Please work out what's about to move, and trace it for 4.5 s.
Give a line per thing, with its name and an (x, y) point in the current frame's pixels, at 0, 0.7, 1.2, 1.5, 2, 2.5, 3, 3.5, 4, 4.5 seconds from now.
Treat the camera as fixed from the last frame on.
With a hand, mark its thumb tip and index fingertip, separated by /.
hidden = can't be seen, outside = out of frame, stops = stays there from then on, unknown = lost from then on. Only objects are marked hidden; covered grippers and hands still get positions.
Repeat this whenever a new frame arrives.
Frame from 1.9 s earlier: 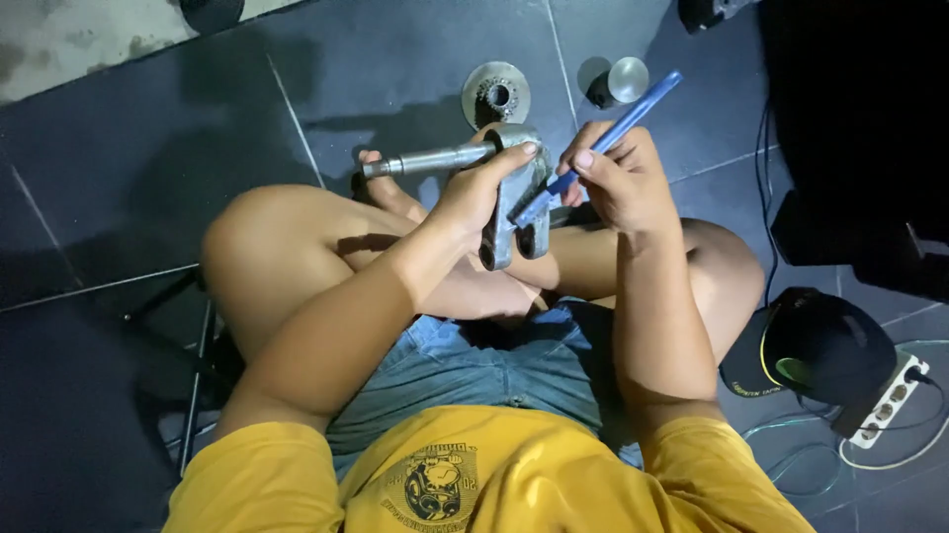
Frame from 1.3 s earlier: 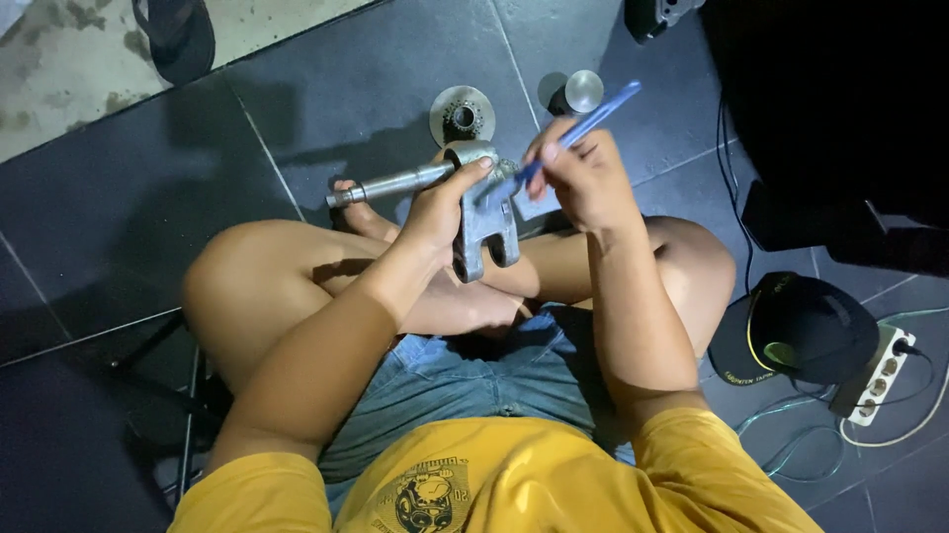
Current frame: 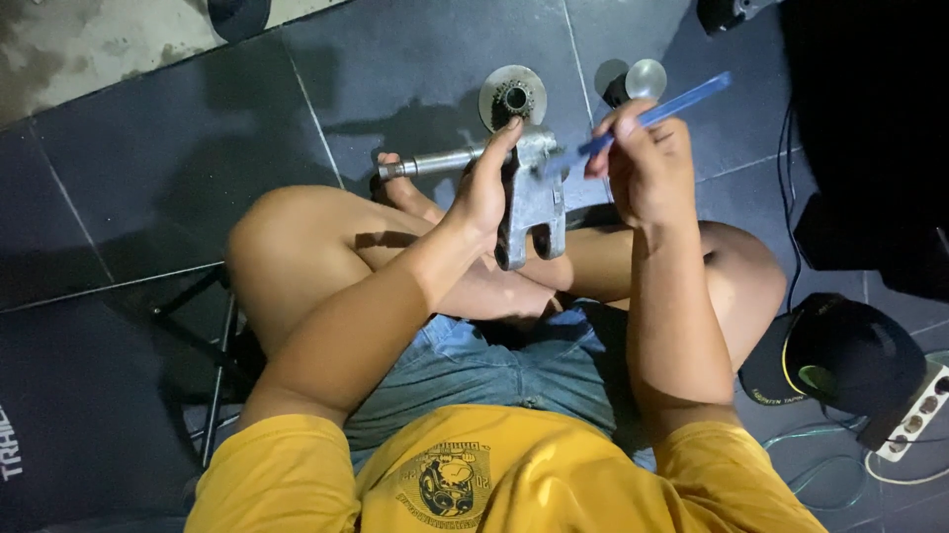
blue wire brush: (635, 124) (620, 135) (620, 135) (634, 123) (632, 129) (626, 138) (611, 149) (602, 157) (602, 162) (612, 143)
left hand: (524, 103)/(515, 108) (529, 102)/(529, 104) (547, 109)/(534, 126) (551, 101)/(537, 119) (546, 117)/(538, 122) (556, 129)/(545, 141) (544, 134)/(537, 133) (548, 130)/(535, 140) (558, 131)/(549, 140) (544, 147)/(536, 142)
right hand: (620, 115)/(602, 131) (603, 130)/(591, 146) (599, 136)/(590, 149) (619, 115)/(598, 133) (614, 125)/(598, 140) (599, 143)/(597, 158) (587, 154)/(584, 171) (574, 166)/(576, 178) (577, 172)/(580, 181) (595, 147)/(585, 156)

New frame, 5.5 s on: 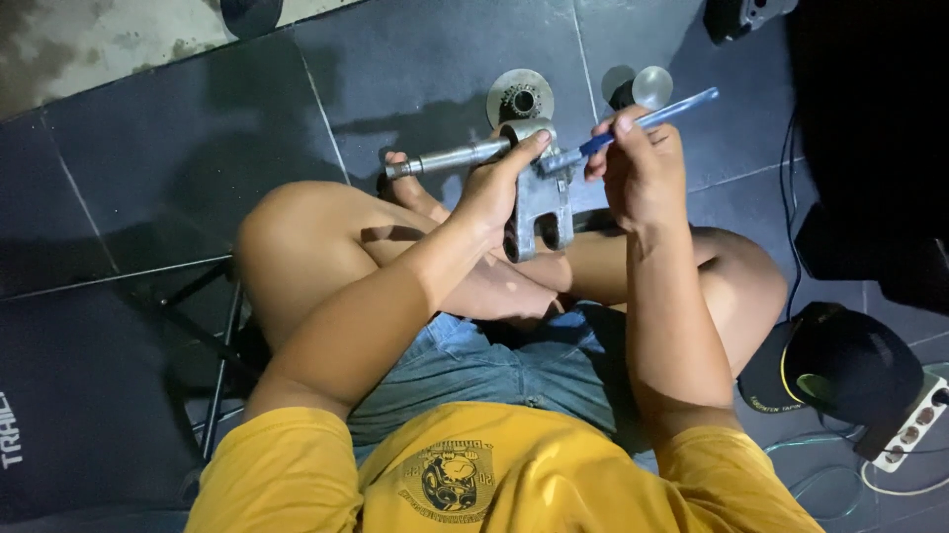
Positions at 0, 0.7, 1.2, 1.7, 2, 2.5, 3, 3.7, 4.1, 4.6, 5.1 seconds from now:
blue wire brush: (630, 127) (607, 151) (608, 149) (606, 154) (600, 162) (617, 139) (629, 124) (602, 155) (618, 133) (604, 149) (615, 138)
left hand: (556, 140)/(544, 139) (553, 137)/(537, 136) (549, 139)/(535, 139) (548, 140)/(529, 139) (560, 142)/(541, 141) (547, 131)/(532, 137) (543, 130)/(534, 134) (543, 128)/(531, 131) (541, 125)/(529, 123) (531, 118)/(522, 121) (527, 127)/(524, 123)
right hand: (616, 118)/(601, 133) (587, 157)/(589, 169) (586, 153)/(584, 165) (578, 161)/(581, 173) (569, 173)/(577, 185) (597, 136)/(591, 152) (621, 108)/(603, 129) (580, 150)/(573, 167) (597, 126)/(593, 139) (584, 142)/(582, 157) (595, 130)/(591, 151)

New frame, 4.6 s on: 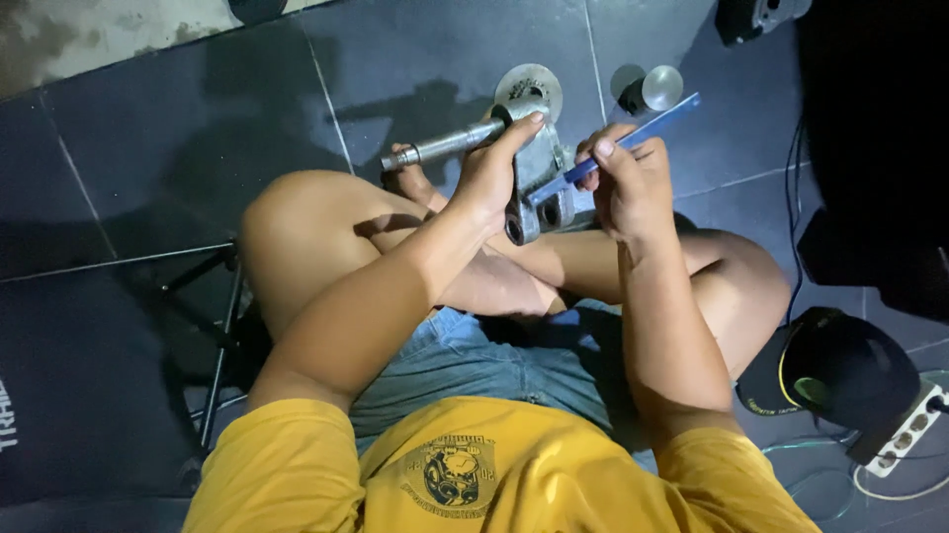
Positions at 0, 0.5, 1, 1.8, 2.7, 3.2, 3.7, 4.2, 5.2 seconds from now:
forked metal arm with spindle: (529, 151) (531, 156) (534, 158) (536, 158) (537, 159) (541, 163) (542, 165) (546, 163) (557, 181)
blue wire brush: (615, 147) (627, 136) (629, 133) (619, 147) (626, 137) (641, 114) (631, 131) (634, 134) (669, 115)
left hand: (543, 113)/(533, 116) (539, 122)/(535, 118) (544, 122)/(543, 123) (543, 121)/(550, 132) (540, 107)/(536, 107) (543, 120)/(556, 120) (551, 126)/(563, 140) (557, 125)/(557, 122) (589, 199)/(585, 146)
right hand: (595, 139)/(592, 154) (608, 127)/(602, 148) (600, 130)/(597, 145) (592, 146)/(587, 166) (610, 129)/(598, 146) (630, 101)/(616, 118) (607, 130)/(606, 150) (616, 125)/(605, 143) (660, 103)/(642, 121)

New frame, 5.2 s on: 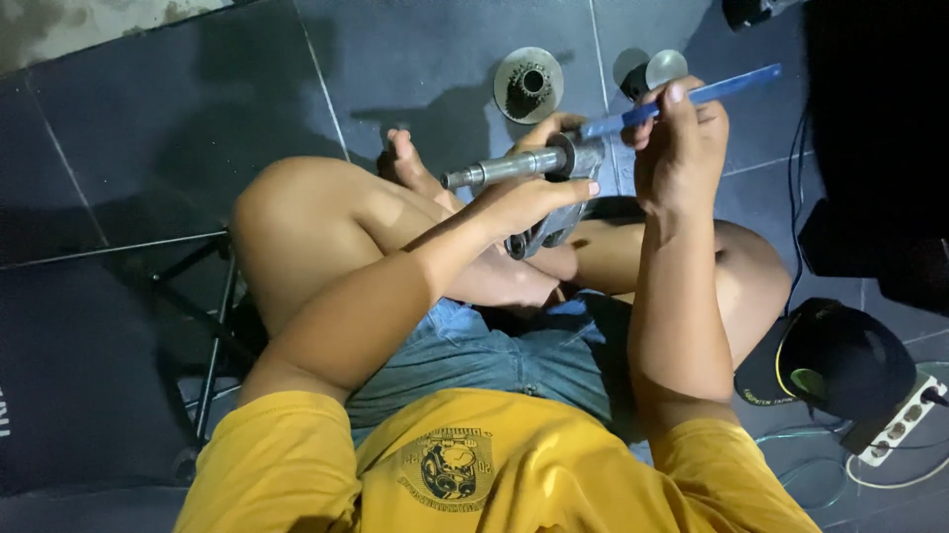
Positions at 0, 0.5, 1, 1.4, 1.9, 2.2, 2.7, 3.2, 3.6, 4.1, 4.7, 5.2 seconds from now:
blue wire brush: (679, 101) (678, 113) (681, 103) (671, 109) (676, 101) (668, 103) (658, 116) (667, 106) (670, 108) (662, 114) stops
left hand: (593, 188)/(590, 133) (596, 186)/(599, 126) (589, 186)/(594, 130) (593, 186)/(595, 130) (593, 184)/(596, 130) (595, 183)/(597, 129) (602, 176)/(600, 125) (600, 177)/(594, 129) (611, 192)/(598, 136) (609, 193)/(599, 135) (605, 192)/(596, 139) (597, 188)/(594, 152)
right hand: (671, 87)/(651, 106) (673, 102)/(655, 123) (677, 86)/(664, 115) (666, 96)/(647, 122) (672, 87)/(652, 111) (664, 90)/(644, 113) (653, 100)/(628, 120) (664, 91)/(640, 113) (662, 100)/(642, 118) (643, 111)/(628, 128) (650, 104)/(636, 120) (643, 100)/(625, 123)

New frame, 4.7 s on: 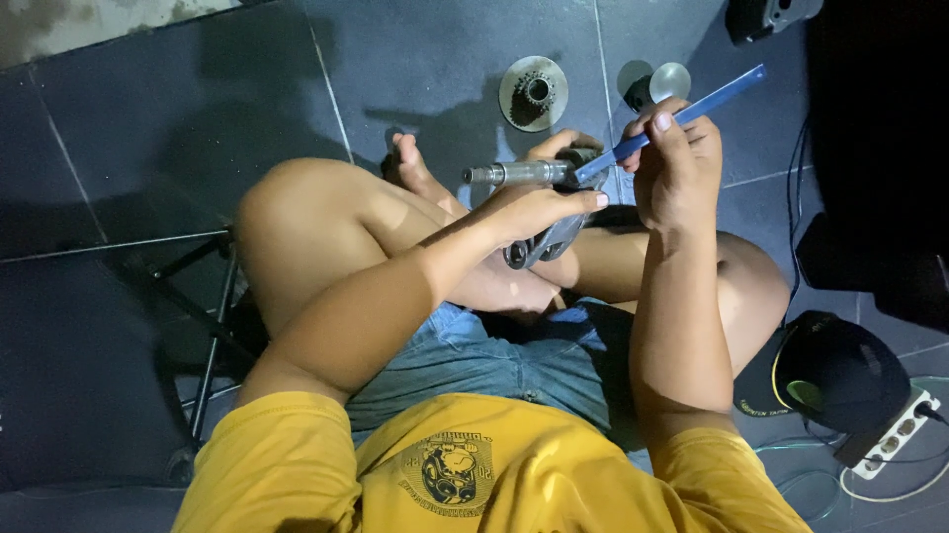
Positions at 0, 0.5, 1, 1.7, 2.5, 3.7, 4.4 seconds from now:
left hand: (609, 201)/(601, 147) (601, 196)/(598, 160) (599, 195)/(597, 162) (599, 195)/(596, 162) (599, 195)/(598, 164) (598, 167)/(592, 158) (594, 155)/(593, 159)
right hand: (656, 114)/(641, 130) (649, 111)/(631, 132) (642, 112)/(622, 132) (641, 113)/(621, 132) (636, 113)/(620, 130) (653, 106)/(632, 128) (652, 107)/(631, 125)

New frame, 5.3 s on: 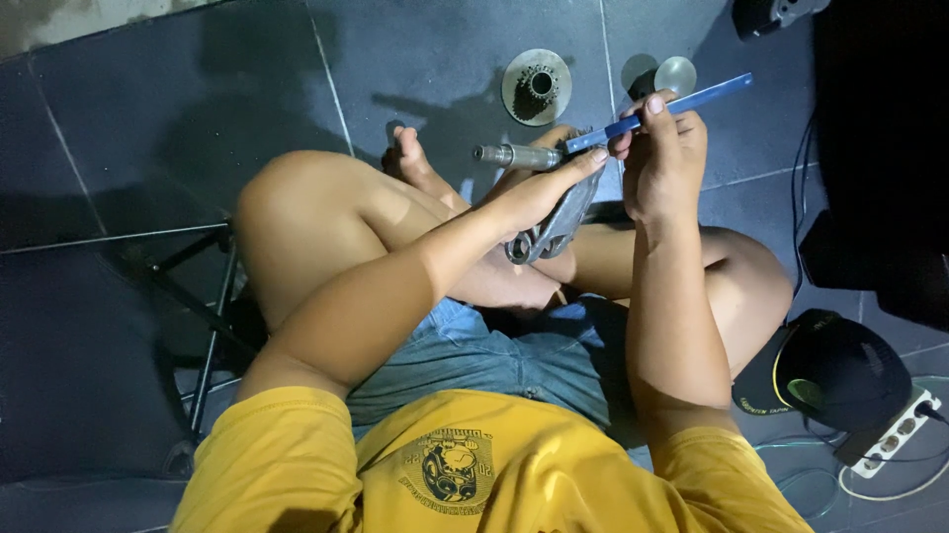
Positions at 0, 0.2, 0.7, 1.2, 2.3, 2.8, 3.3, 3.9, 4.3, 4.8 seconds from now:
forked metal arm with spindle: (562, 170) (560, 172) (565, 173) (566, 176) (568, 165) (565, 163) (559, 158) (546, 286) (514, 297) (494, 267)
blue wire brush: (660, 111) (653, 112) (643, 112) (659, 108) (681, 106) (692, 117) (696, 116) (716, 246) (663, 271) (658, 274)
left hand: (600, 152)/(593, 160) (601, 156)/(597, 154) (605, 169)/(607, 150) (607, 193)/(595, 156) (599, 174)/(590, 144) (600, 169)/(593, 139) (600, 165)/(596, 127) (598, 336)/(617, 260) (549, 352)/(579, 272) (507, 248)/(550, 210)
right hand: (650, 97)/(629, 119) (647, 101)/(620, 115) (631, 102)/(609, 118) (642, 97)/(626, 116) (663, 96)/(659, 119) (673, 110)/(661, 126) (677, 106)/(670, 132) (681, 248)/(680, 267) (622, 270)/(629, 287) (602, 279)/(604, 295)

